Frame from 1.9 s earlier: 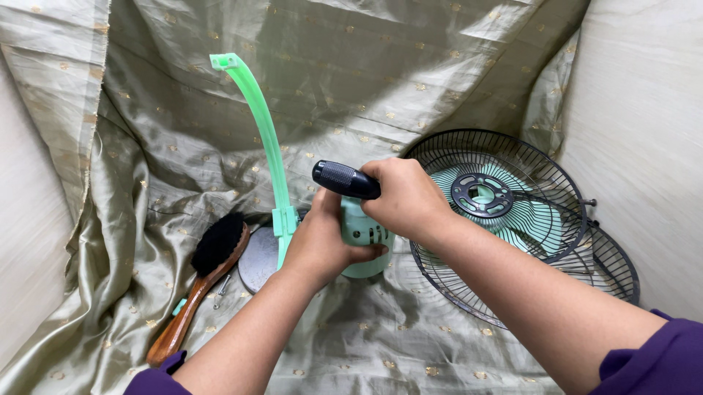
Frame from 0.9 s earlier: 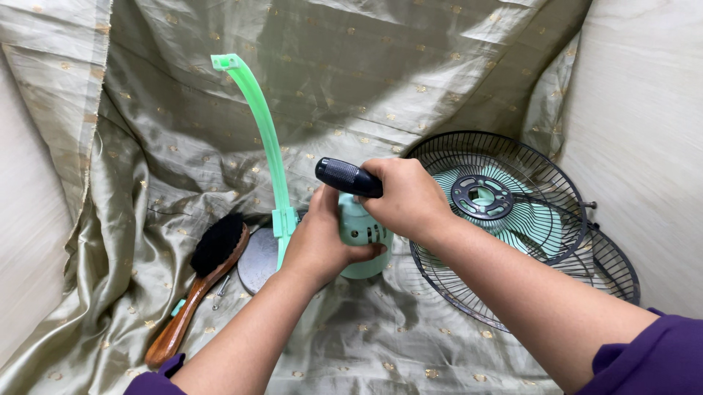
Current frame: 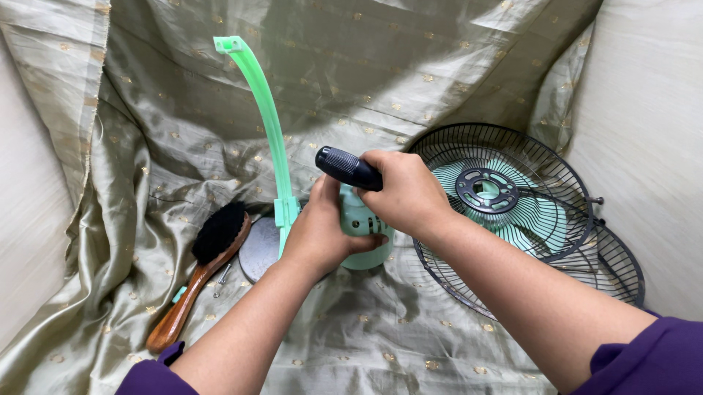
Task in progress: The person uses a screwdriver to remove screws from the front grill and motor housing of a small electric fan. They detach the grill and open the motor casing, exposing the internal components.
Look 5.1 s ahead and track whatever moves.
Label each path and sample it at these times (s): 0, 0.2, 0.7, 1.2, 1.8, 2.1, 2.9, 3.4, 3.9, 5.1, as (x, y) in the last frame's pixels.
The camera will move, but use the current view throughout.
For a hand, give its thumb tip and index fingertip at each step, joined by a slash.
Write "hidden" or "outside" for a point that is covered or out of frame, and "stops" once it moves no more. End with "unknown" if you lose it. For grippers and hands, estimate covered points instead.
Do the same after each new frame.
black-handled screwdriver: (354, 171) (357, 167) (360, 165) (362, 164) (359, 161) (357, 161) (353, 167) (351, 189) (348, 199) (352, 195)
mint green motor cover: (366, 227) (366, 227) (365, 228) (362, 231) (358, 229) (358, 229) (356, 231) (352, 229) (347, 228) (347, 226)
left hand: (381, 245)/(343, 168) (381, 245)/(343, 168) (382, 245)/(344, 170) (380, 222)/(349, 175) (341, 196)/(336, 176) (338, 194)/(335, 176) (329, 188)/(341, 178) (309, 185)/(331, 183) (304, 178)/(328, 179) (316, 188)/(318, 186)
right hand: (360, 190)/(361, 175) (364, 185)/(361, 167) (349, 191)/(360, 178) (346, 190)/(357, 184) (342, 186)/(359, 184) (347, 186)/(351, 179) (344, 190)/(354, 178) (326, 213)/(352, 178) (324, 237)/(345, 182) (326, 228)/(347, 181)

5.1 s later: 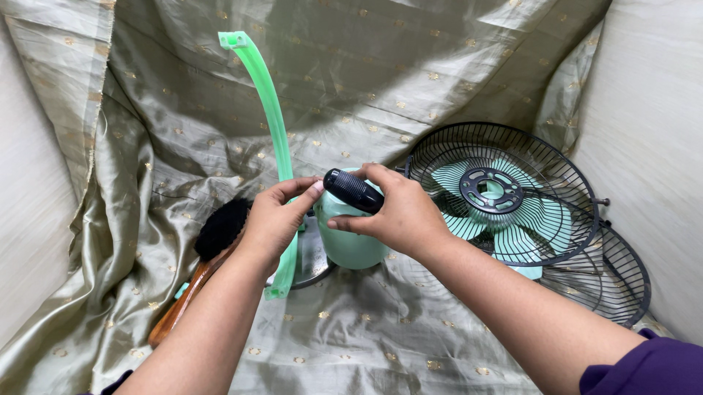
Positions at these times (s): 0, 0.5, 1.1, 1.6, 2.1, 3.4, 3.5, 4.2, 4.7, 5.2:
black-handled screwdriver: (357, 193) (359, 190) (356, 189) (360, 190) (405, 216) (390, 314) stops
mint green motor cover: (351, 225) (348, 225) (344, 225) (347, 225) (347, 218) (320, 172) (339, 187) (430, 139) (464, 175) (458, 180)
metal fan motor with wires: hidden hidden hidden hidden hidden (346, 234) (347, 249) (339, 262) (343, 257) (347, 256)
left hand: (321, 186)/(324, 184) (290, 196)/(287, 191) (264, 244)/(263, 243) (279, 214)/(281, 206) (359, 243)/(320, 166) (335, 196)/(267, 135) (354, 208)/(292, 139) (348, 285)/(333, 217) (363, 259)/(323, 216) (364, 253)/(320, 227)
right hand: (331, 226)/(352, 180) (332, 223)/(355, 177) (330, 220)/(355, 178) (333, 220)/(359, 174) (392, 168)/(391, 173) (365, 252)/(384, 204) (357, 232)/(392, 163) (417, 180)/(496, 106) (449, 211)/(520, 148) (425, 209)/(458, 139)

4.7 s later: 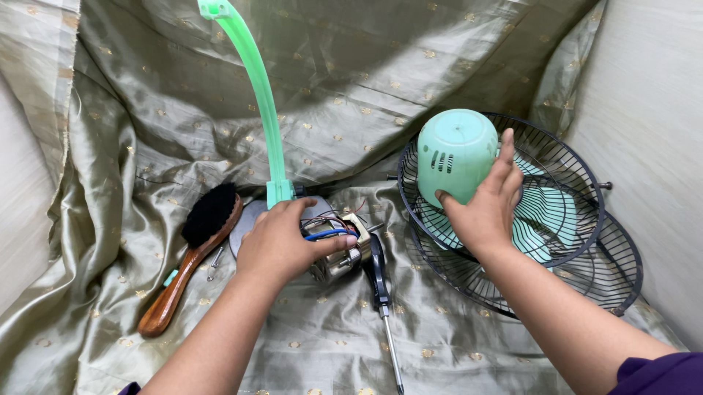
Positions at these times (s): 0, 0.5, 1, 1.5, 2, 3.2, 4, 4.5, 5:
mint green motor cover: (458, 159) (453, 164) (447, 163) (535, 214) stops
metal fan motor with wires: (333, 246) (337, 245) (334, 245) (326, 233) (335, 202) (361, 218) (347, 217) (347, 218) (341, 213)
left hand: (354, 247)/(312, 204) (355, 241)/(308, 215) (332, 293)/(315, 202) (342, 264)/(306, 189) (358, 219)/(306, 154) (374, 254)/(353, 188) (360, 250)/(342, 193) (358, 249)/(346, 186) (349, 237)/(333, 179)
right hand: (440, 197)/(513, 132) (416, 196)/(451, 123) (418, 195)/(440, 123) (352, 284)/(343, 192) (341, 244)/(367, 153) (360, 255)/(399, 196) (389, 184)/(387, 186) (390, 200)/(392, 182) (373, 213)/(361, 170)

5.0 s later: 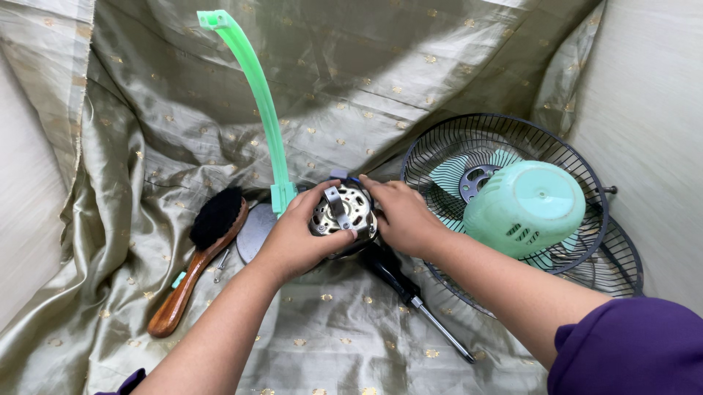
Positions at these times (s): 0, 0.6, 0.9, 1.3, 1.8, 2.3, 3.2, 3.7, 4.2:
black-handled screwdriver: (413, 297) (413, 297) (413, 297) (419, 307) (424, 307) (390, 295) (379, 202) (385, 175) (388, 160)
left hand: (351, 239)/(335, 183) (359, 258)/(352, 188) (357, 247)/(341, 186) (354, 234)/(329, 183) (357, 235)/(326, 185) (351, 229)/(316, 189) (354, 229)/(326, 184) (347, 212)/(343, 189) (343, 209)/(334, 187)
right hand: (375, 216)/(362, 173) (371, 276)/(368, 193) (365, 266)/(381, 187) (371, 281)/(386, 237) (376, 274)/(390, 245) (371, 250)/(379, 230) (395, 157)/(415, 131) (420, 131)/(441, 114) (427, 111)/(452, 86)

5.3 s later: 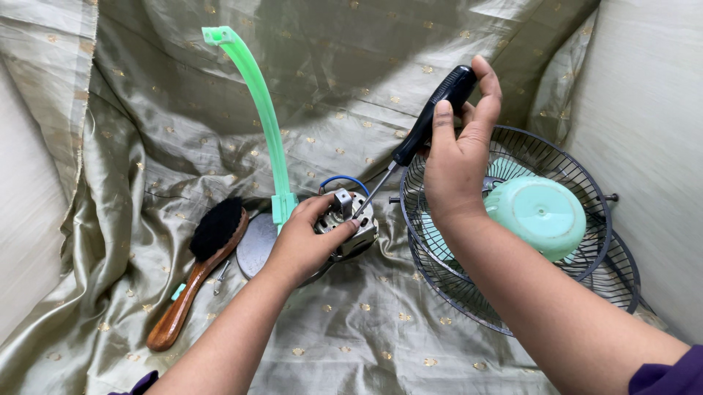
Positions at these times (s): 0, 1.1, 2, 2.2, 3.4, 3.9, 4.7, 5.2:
black-handled screwdriver: (406, 150) (407, 154) (389, 150) (393, 149) (398, 146) (391, 145) (404, 144) (396, 143)
left hand: (353, 226)/(337, 198) (357, 238)/(349, 199) (365, 242)/(350, 199) (364, 239)/(346, 197) (362, 235)/(349, 197) stops
right hand: (441, 105)/(481, 61) (435, 111)/(470, 65) (381, 139)/(449, 53) (388, 135)/(460, 59) (395, 132)/(466, 60) (388, 133)/(454, 52) (407, 129)/(472, 57) (395, 130)/(463, 52)

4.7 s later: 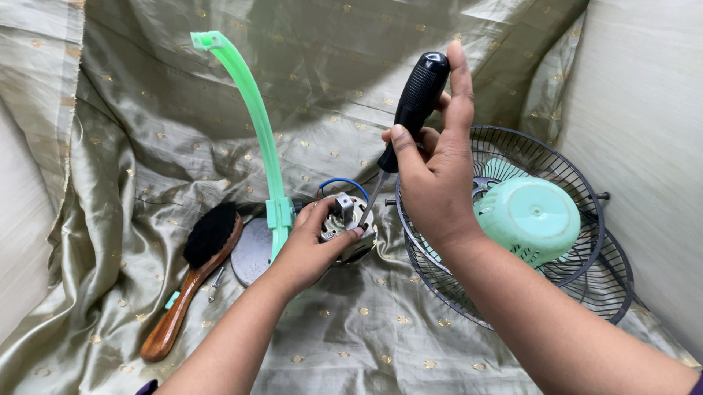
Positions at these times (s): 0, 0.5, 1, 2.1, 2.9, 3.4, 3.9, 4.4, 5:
black-handled screwdriver: (395, 148) (388, 147) (377, 153) (375, 148) (373, 146) (374, 149) (375, 148) (359, 151) (369, 149)
left hand: (358, 232)/(341, 201) (357, 237)/(341, 202) (362, 244)/(348, 202) (351, 235)/(337, 201) (345, 233)/(335, 201) (344, 233)/(333, 200) (344, 233)/(334, 200) (357, 240)/(343, 200) (369, 239)/(347, 201)
right hand: (398, 134)/(460, 61) (387, 134)/(452, 57) (376, 140)/(427, 47) (372, 133)/(423, 47) (369, 132)/(421, 52) (374, 134)/(423, 46) (373, 132)/(423, 43) (341, 155)/(387, 50) (353, 149)/(394, 47)

